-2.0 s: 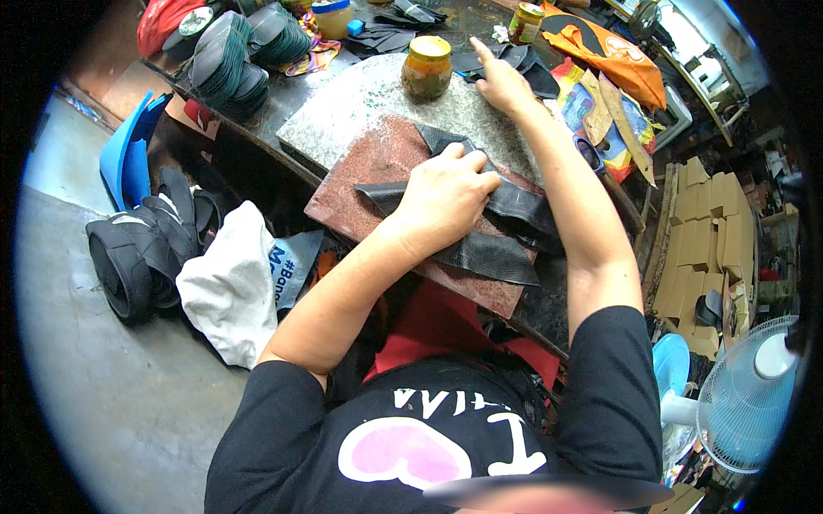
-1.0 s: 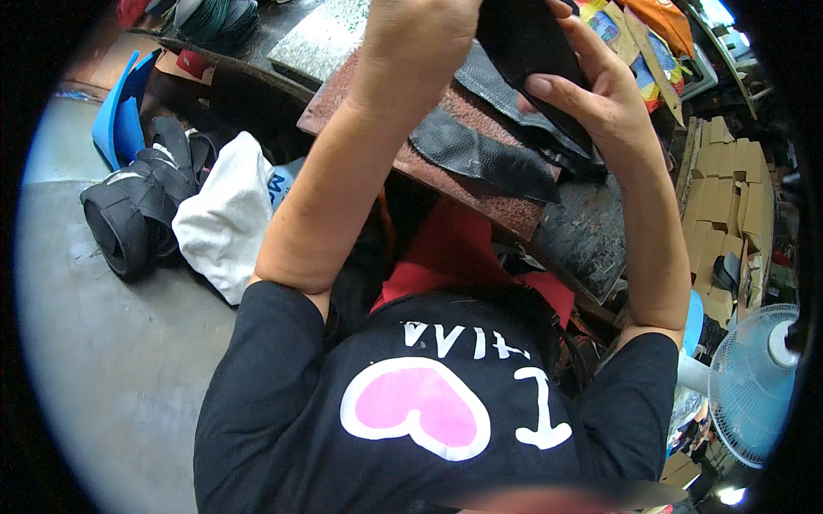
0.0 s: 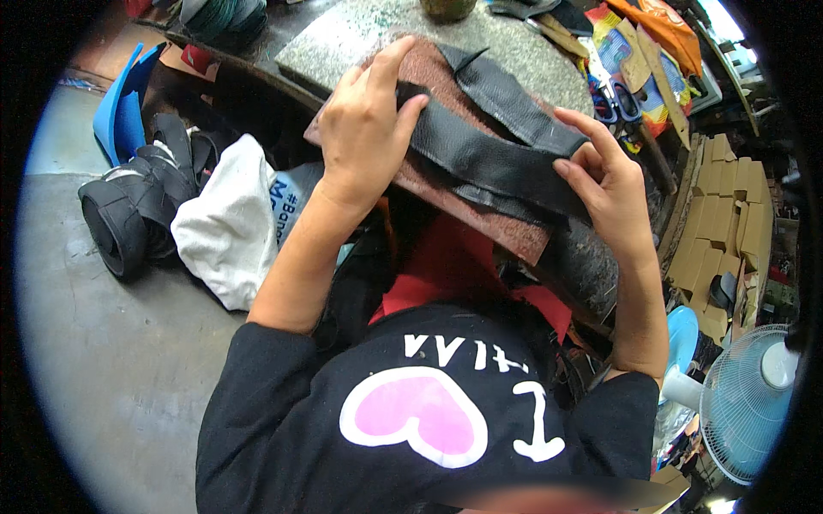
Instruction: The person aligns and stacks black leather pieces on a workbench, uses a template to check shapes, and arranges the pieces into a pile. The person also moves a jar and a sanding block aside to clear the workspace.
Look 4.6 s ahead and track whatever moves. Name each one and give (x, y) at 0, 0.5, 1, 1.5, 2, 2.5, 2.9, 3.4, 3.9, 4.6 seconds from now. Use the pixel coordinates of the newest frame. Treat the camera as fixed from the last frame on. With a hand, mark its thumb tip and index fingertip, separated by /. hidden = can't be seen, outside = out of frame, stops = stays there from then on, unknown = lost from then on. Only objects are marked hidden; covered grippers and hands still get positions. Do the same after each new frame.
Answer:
black leather piece: (486, 159) (495, 179) (492, 181) (490, 179) (490, 179) hidden hidden hidden hidden hidden
black leather piece: outside outside outside (480, 38) (497, 95) (468, 161) (495, 177) (492, 178) hidden hidden
curved black leather piece: hidden hidden hidden (547, 4) (547, 4) (547, 4) (555, 6) outside (486, 128) (502, 151)
stack of curved black leather pieces: (482, 195) (492, 189) (489, 186) (489, 185) (489, 185) (464, 169) (489, 184) (486, 184) (438, 132) (438, 132)
left hand: (421, 103)/(412, 39) (474, 161)/(477, 149) (476, 164)/(472, 149) (531, 107)/(524, 88) (464, 67)/(477, 43) (394, 110)/(378, 59) (472, 162)/(470, 148) (472, 163)/(469, 140) (495, 119)/(524, 105) (421, 93)/(411, 67)
right hand: (553, 171)/(554, 109) (545, 31)/(537, 11) outside (527, 119)/(521, 65) (556, 133)/(552, 106) (528, 179)/(537, 144) (562, 44)/(555, 33) (577, 4)/outside (552, 195)/(542, 168) (587, 163)/(586, 129)

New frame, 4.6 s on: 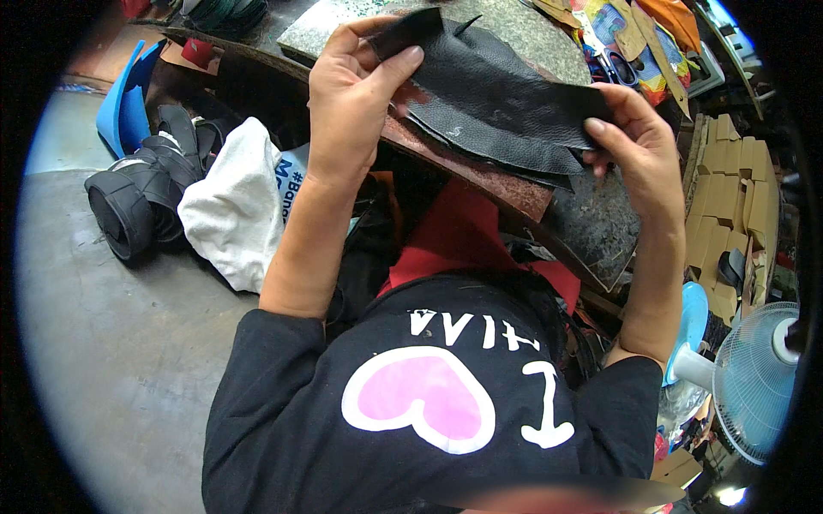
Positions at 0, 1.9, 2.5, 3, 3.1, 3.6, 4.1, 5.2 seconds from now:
curved black leather piece: (495, 100) (516, 124) (502, 116) (496, 118) (494, 117) (494, 118) (504, 119) (496, 115)
stack of long black leather pieces: (504, 54) (527, 86) (754, 194) (603, 67) (599, 69) (613, 89) stops
stack of curved black leather pieces: (489, 144) (492, 138) (484, 133) (481, 133) (479, 133) (478, 134) (476, 132) (476, 127)
left hand: (416, 56)/(406, 34) (485, 154)/(488, 135) (488, 156)/(490, 138) (489, 155)/(490, 136) (488, 155)/(490, 135) (488, 155)/(489, 137) (481, 171)/(490, 139) (488, 164)/(495, 129)
right hand: (584, 121)/(581, 90) (600, 141)/(594, 96) (781, 170)/(773, 119) (657, 118)/(640, 91) (635, 135)/(626, 103) (556, 157)/(563, 123) (546, 169)/(551, 127) (553, 145)/(564, 112)

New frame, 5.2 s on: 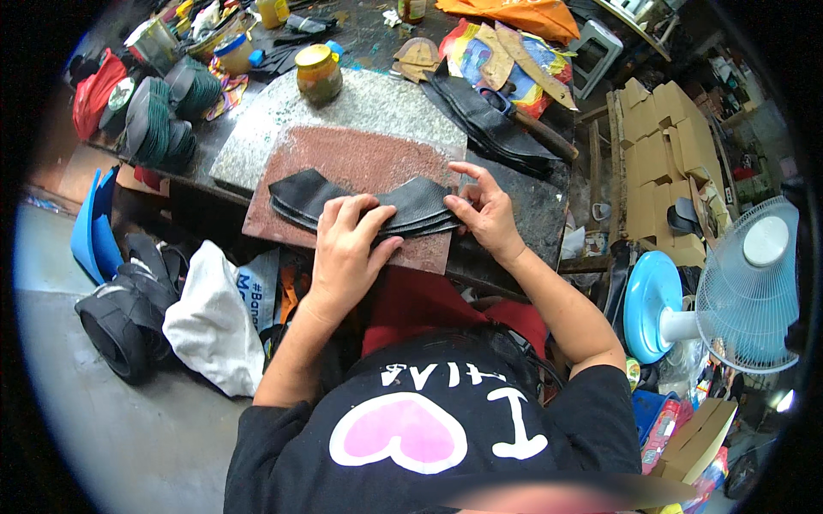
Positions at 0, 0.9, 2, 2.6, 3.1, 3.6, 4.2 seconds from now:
curved black leather piece: (373, 203) (376, 206) (398, 116) (379, 113) stops
stack of curved black leather pieces: (373, 212) (379, 214) (399, 122) (380, 119) stops
glue jar with yellow lid: (319, 75) (319, 75) (319, 75) (284, 66) (229, 93) stops
left hand: (393, 239)/(387, 209) (318, 200)/(288, 182) (352, 90)/(341, 70) (300, 51)/(267, 48) (242, 79)/(207, 80) (321, 101)/(313, 74) (357, 138)/(345, 110)
right hand: (446, 200)/(450, 166) (444, 202)/(440, 171) (444, 121)/(453, 96) (453, 118)/(457, 97) (451, 118)/(454, 98) (446, 120)/(448, 101) (480, 93)/(477, 82)

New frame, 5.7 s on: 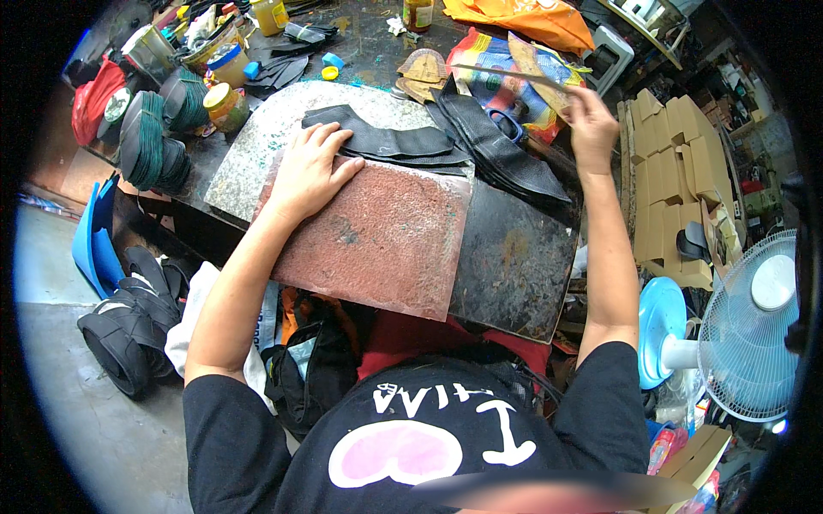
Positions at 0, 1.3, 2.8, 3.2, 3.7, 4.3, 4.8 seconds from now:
curved black leather piece: (383, 140) (385, 130) (381, 190) (372, 192) (386, 187) (375, 163) (377, 175)
stack of curved black leather pieces: (386, 144) (389, 138) (367, 144) stops
curved cardboard template: (517, 77) (761, 269) (581, 87) (408, 119) (464, 102) (410, 121) (428, 97)
left hand: (355, 162)/(344, 131) (404, 141)/(400, 133) (318, 155)/(309, 141) (315, 163)/(297, 132) (328, 164)/(318, 137) (320, 145)/(315, 134) (318, 150)/(312, 130)
right hand: (571, 97)/(569, 88) (750, 312)/(758, 307) (674, 208)/(679, 169) (529, 145)/(515, 114) (562, 148)/(552, 114) (489, 150)/(480, 124) (511, 139)/(504, 110)

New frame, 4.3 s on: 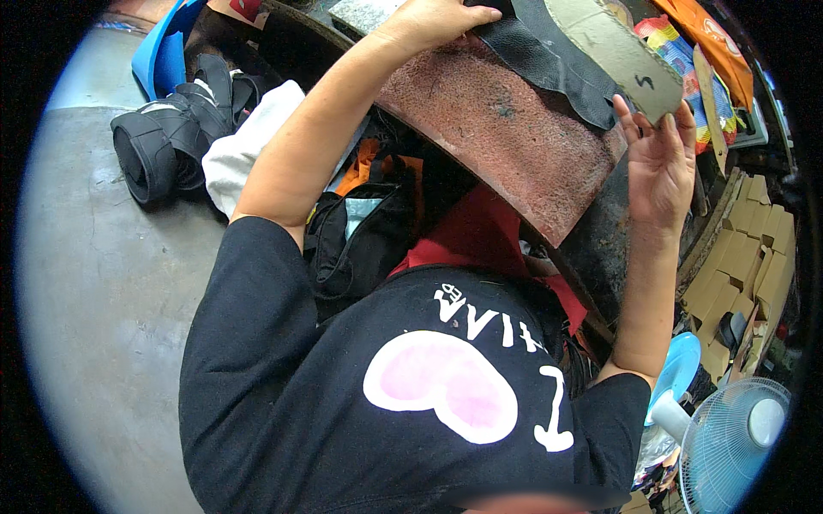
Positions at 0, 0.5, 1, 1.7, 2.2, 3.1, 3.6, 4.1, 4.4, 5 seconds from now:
curved black leather piece: (543, 62) (558, 65) (540, 60) (554, 29) (552, 28) (554, 49) (561, 44) (547, 43) (538, 41) (539, 42)
curved cardboard template: (615, 49) (648, 43) (540, 57) (541, 85) (543, 89) (535, 90) (529, 84) stops
left hand: (496, 14)/(492, 3) (495, 17)/outside (474, 22)/outside (450, 26)/(478, 5) (470, 31)/(467, 15) (472, 26)/(467, 13) (469, 21)/(461, 11) (471, 25)/(470, 9) stops
right hand: (671, 124)/(675, 99) (698, 131)/(704, 106) (637, 117)/(631, 100) (640, 120)/(632, 111) (632, 113)/(626, 110) (613, 119)/(614, 124) (607, 118)/(613, 116) stops

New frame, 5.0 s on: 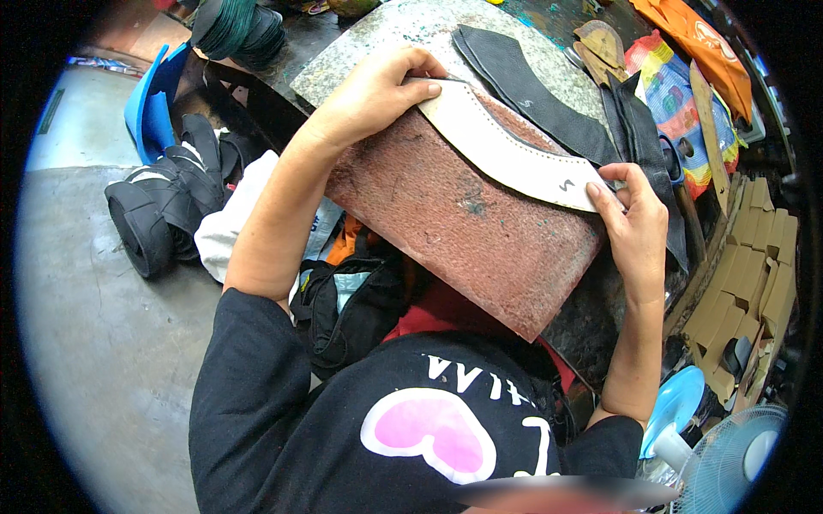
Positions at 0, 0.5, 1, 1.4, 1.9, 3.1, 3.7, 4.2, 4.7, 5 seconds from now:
curved black leather piece: (504, 131) (533, 143) (553, 168) (561, 184) (554, 185) (639, 75) stops
stack of long black leather pieces: (639, 141) (639, 141) (639, 141) (639, 141) (639, 141) (639, 141) (639, 141) (639, 141) (650, 162) (656, 186)
curved cardboard template: (504, 157) (504, 159) (617, 121) (688, 93) (686, 105) stops
reddish-brown sanding block: (469, 216) (469, 216) (469, 216) (469, 216) (469, 216) (469, 216) (459, 148) (479, 92) (480, 80) (476, 68)
left hand: (435, 88)/(440, 72) (430, 85)/(434, 72) (422, 89)/(429, 78) (418, 88)/(425, 72) (416, 85)/(423, 70) (475, 67)/(485, 25) (505, 281)/(542, 239) (523, 214)/(555, 170) (540, 193)/(559, 145) (551, 167)/(559, 108)
right hand: (592, 185)/(603, 178) (588, 182)/(602, 176) (706, 188)/(705, 186) (676, 122)/(685, 122) (699, 162)/(721, 143) (708, 158)/(715, 145) (675, 184)/(681, 171) (694, 184)/(696, 173) (632, 187)/(660, 160) (641, 212)/(660, 188)

